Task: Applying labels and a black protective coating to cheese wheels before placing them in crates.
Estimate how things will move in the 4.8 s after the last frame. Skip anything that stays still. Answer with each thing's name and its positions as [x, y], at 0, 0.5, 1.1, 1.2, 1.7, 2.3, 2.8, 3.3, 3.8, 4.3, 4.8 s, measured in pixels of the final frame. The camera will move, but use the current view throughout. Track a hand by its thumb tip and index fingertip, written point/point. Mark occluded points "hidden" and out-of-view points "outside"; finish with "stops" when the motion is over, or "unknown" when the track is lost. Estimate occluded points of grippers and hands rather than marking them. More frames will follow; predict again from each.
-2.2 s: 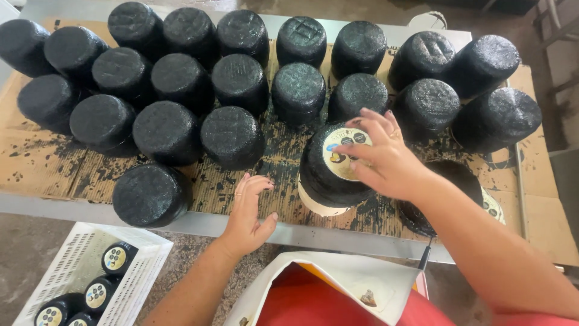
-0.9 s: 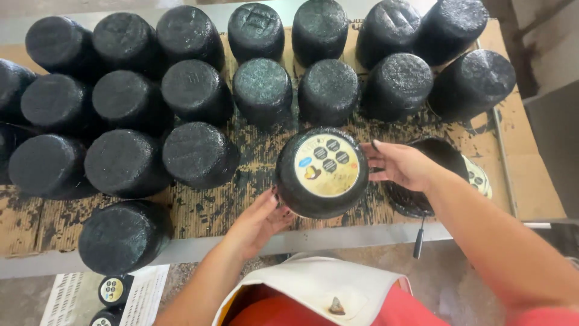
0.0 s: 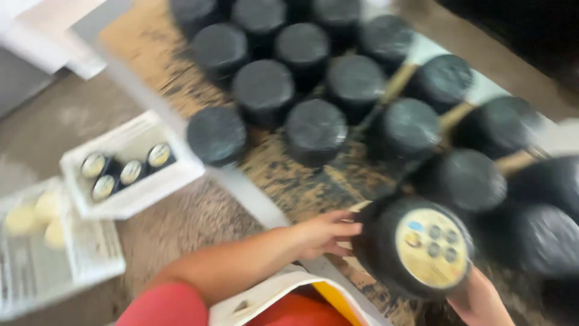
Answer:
black cheese wheel with label: [414, 247] [296, 225] [75, 189] [61, 177] [79, 144] [113, 141] [122, 142] [129, 147] stops
left hand: [358, 227]/[362, 217] [248, 217]/[262, 203] outside/[28, 197] outside/[20, 186] [24, 143]/[50, 145] [91, 144]/[103, 145] [100, 142]/[110, 145] [107, 149]/[116, 154] [108, 148]/[123, 156] [107, 154]/[119, 162] [76, 181]/[87, 184]

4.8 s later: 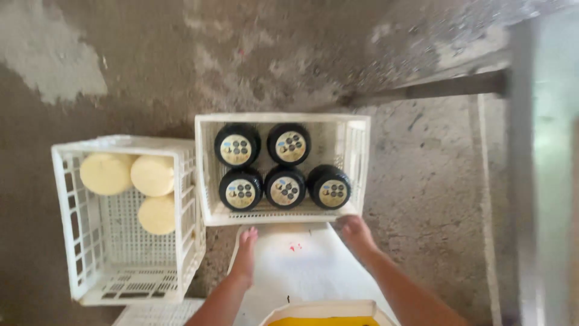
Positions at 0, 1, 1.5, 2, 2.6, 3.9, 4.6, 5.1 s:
left hand: [255, 232]/[254, 224] [513, 320]/[508, 293] outside outside outside outside outside outside
right hand: [344, 223]/[339, 218] outside outside outside outside outside outside outside

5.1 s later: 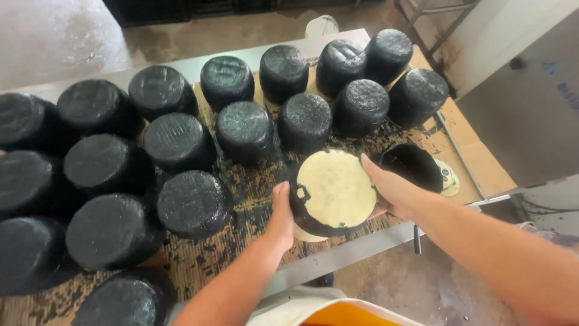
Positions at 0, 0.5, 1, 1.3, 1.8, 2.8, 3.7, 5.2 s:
small black paint roller: [415, 226] [415, 226] [416, 217] [430, 187] [409, 175] [434, 178] [424, 183] [369, 197]
left hand: [286, 184]/[291, 183] [264, 213]/[262, 206] [288, 236]/[273, 234] [293, 250]/[280, 250] [283, 284]/[268, 284] [298, 273]/[280, 272] [297, 282]/[278, 280] [293, 300]/[276, 299]
right hand: [357, 155]/[348, 179] [423, 232]/[430, 225] [420, 237]/[416, 235] [452, 208]/[441, 199] [422, 185]/[421, 185] [459, 187]/[449, 184] [446, 192]/[433, 192] [408, 186]/[388, 176]

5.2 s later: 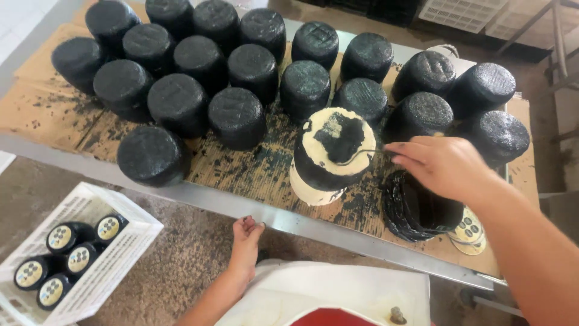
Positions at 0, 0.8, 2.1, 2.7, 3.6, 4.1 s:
small black paint roller: [357, 152] [307, 148] [317, 163] [353, 187] [336, 146] [339, 162]
left hand: [259, 223]/[249, 218] [244, 206]/[236, 198] [238, 196]/[236, 189] [237, 197]/[235, 189] [260, 208]/[253, 199] [264, 214]/[254, 205]
right hand: [396, 160]/[386, 147] [335, 174]/[331, 165] [331, 216]/[330, 186] [370, 222]/[370, 211] [368, 160]/[362, 152] [378, 180]/[377, 178]

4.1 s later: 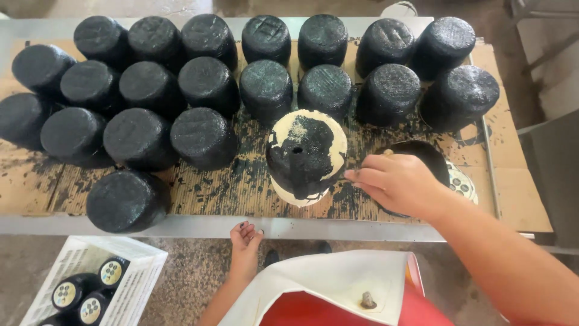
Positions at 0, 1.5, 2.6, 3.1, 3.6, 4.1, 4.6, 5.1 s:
small black paint roller: [314, 172] [345, 148] [335, 132] [335, 104] [364, 130] [330, 172] [295, 180] [315, 189]
left hand: [258, 232]/[246, 225] [273, 239]/[255, 232] [287, 221]/[258, 209] [314, 200]/[277, 179] [249, 164]/[264, 152] [256, 199]/[260, 183] [258, 224]/[261, 209] [266, 227]/[266, 211]
right hand: [357, 183]/[357, 180] [384, 146]/[374, 138] [371, 141]/[363, 132] [347, 130]/[346, 122] [374, 165]/[374, 155] [375, 167]/[367, 167] [340, 189]/[329, 186] [358, 190]/[351, 188]

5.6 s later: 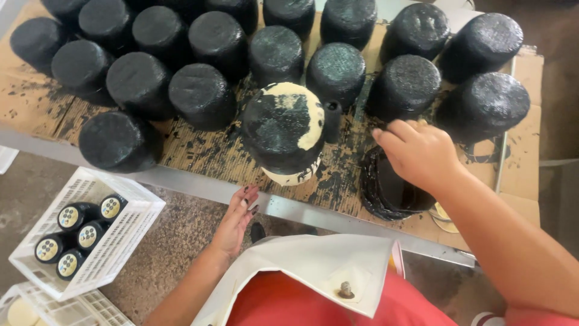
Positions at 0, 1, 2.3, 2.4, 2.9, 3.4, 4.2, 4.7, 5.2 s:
small black paint roller: [344, 127] [337, 136] [343, 76] [349, 80] [354, 125] [298, 116] [294, 92] [322, 119] [291, 87]
left hand: [245, 201]/[249, 187] [260, 193]/[249, 169] [293, 188]/[256, 159] [284, 186]/[256, 159] [237, 127]/[249, 114] [234, 129]/[247, 116] [236, 134]/[248, 117] stops
right hand: [383, 137]/[386, 140] [376, 158]/[377, 153] [343, 109]/[338, 104] [345, 116]/[340, 111] [349, 163]/[344, 154] [332, 123]/[341, 120] [323, 106]/[340, 109] [353, 158]/[349, 151] [323, 110]/[327, 110]

